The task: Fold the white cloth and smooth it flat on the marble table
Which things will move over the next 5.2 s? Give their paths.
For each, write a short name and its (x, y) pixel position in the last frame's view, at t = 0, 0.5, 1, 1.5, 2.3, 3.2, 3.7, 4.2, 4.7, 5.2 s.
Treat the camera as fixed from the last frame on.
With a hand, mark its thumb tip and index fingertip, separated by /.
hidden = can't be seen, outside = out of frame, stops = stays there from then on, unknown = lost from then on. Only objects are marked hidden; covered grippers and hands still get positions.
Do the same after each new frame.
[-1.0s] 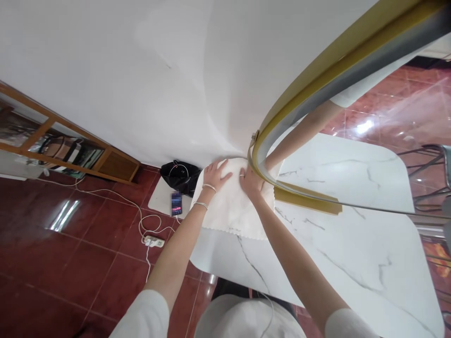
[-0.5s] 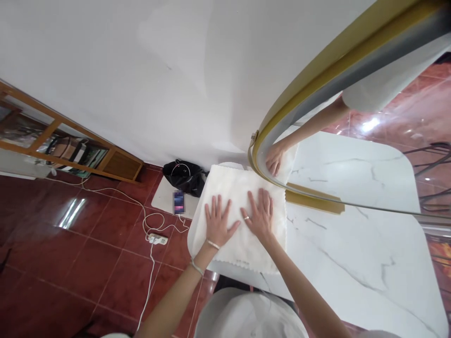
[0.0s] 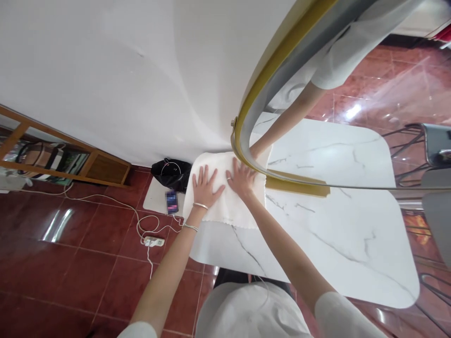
white cloth: (225, 192) (221, 215) (254, 226) (224, 211) (236, 227) (344, 296) hidden hidden hidden hidden
left hand: (223, 187)/(216, 171) (208, 237)/(201, 220) (240, 240)/(242, 223) (214, 223)/(211, 208) (215, 190)/(209, 194) unknown
right hand: (229, 172)/(235, 160) (210, 233)/(207, 214) (244, 266)/(245, 240) (223, 243)/(219, 221) (236, 265)/(234, 236) (363, 304)/(308, 252) unknown

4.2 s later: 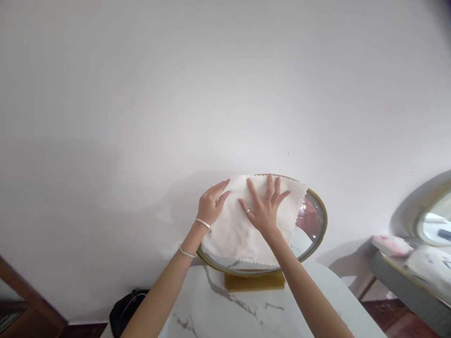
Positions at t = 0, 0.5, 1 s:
white cloth: (247, 222) (241, 220) (240, 212)
left hand: (228, 193)/(229, 181) (221, 184)/(224, 188) (225, 168)/(221, 182)
right hand: (240, 198)/(247, 180) (232, 191)/(233, 175) (252, 183)/(256, 169)

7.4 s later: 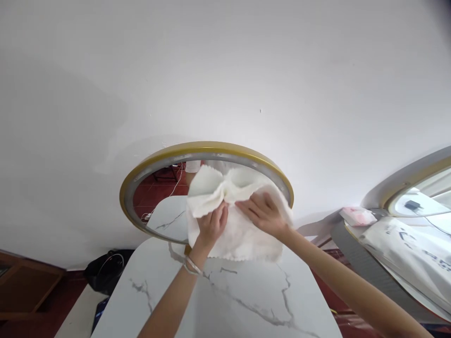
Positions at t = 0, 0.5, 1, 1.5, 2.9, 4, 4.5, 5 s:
white cloth: (236, 214) (241, 246) (243, 186) (255, 233) (258, 287) (262, 304) (257, 302) (303, 308)
left hand: (225, 207)/(226, 203) (228, 243)/(229, 240) (233, 166)/(231, 164) (260, 235)/(264, 236) (265, 305)/(266, 296) (287, 327)/(281, 327) outside/(273, 325) outside/(257, 337)

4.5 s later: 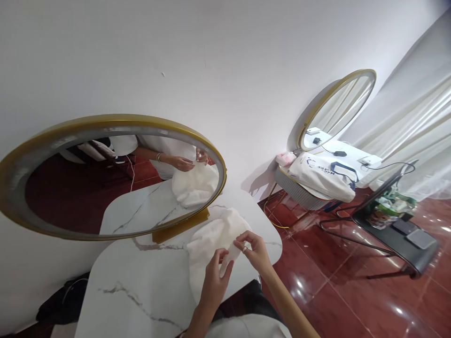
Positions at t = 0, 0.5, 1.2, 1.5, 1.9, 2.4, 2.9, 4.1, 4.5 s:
white cloth: (215, 246) (239, 232) (274, 206) (278, 202) (280, 224) (268, 208) (284, 277) (246, 244) (242, 247)
left hand: (232, 260)/(230, 254) (218, 273)/(217, 267) (220, 222)/(217, 223) (213, 225)/(211, 219) (217, 229)/(212, 229) (206, 238)/(210, 244) (223, 311)/(229, 306) (217, 228)/(209, 217) (225, 224)/(215, 216)
right hand: (234, 241)/(237, 245) (261, 193)/(264, 191) (309, 156)/(313, 154) (329, 168)/(329, 164) (311, 174)/(312, 169) (324, 178)/(323, 171) (323, 223)/(319, 215) (249, 198)/(250, 193) (235, 226)/(232, 214)

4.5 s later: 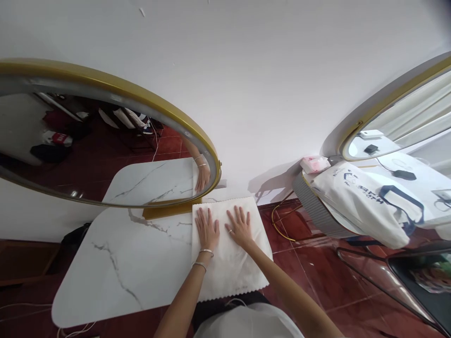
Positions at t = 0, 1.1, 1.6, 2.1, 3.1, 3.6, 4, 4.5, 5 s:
white cloth: (227, 250) (225, 238) (230, 221) (229, 231) (232, 224) (228, 240) (223, 243) (225, 244) (185, 252)
left hand: (216, 220)/(208, 208) (218, 212)/(218, 200) (223, 198)/(222, 188) (223, 241)/(220, 225) (227, 237)/(225, 222) (221, 257)/(220, 240) (192, 210)/(186, 206) (218, 215)/(211, 203) (179, 221)/(168, 209)
right hand: (227, 224)/(227, 211) (224, 213)/(225, 200) (234, 194)/(236, 185) (241, 226)/(246, 209) (243, 234)/(246, 217) (239, 253)/(241, 234) (237, 254)/(239, 235) (234, 258)/(234, 239) (192, 274)/(195, 248)

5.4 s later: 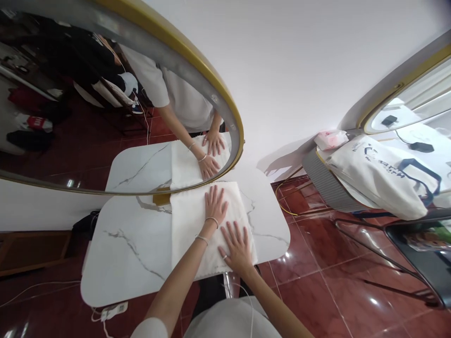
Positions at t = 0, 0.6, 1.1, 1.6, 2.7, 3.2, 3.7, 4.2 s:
white cloth: (210, 232) (169, 240) (202, 233) (158, 244) (145, 230) (146, 234) (142, 224) (142, 237)
left hand: (226, 202)/(223, 189) (187, 210)/(183, 196) (230, 205)/(229, 190) (191, 214)/(191, 200) (139, 205)/(135, 195) (139, 208)/(134, 198) (123, 208)/(125, 202) (130, 259)/(125, 243)
right hand: (221, 246)/(221, 227) (177, 261)/(180, 237) (215, 245)/(217, 227) (166, 275)/(169, 247) (152, 201)/(160, 190) (152, 203)/(158, 193) (149, 195)/(152, 194) (146, 230)/(147, 214)

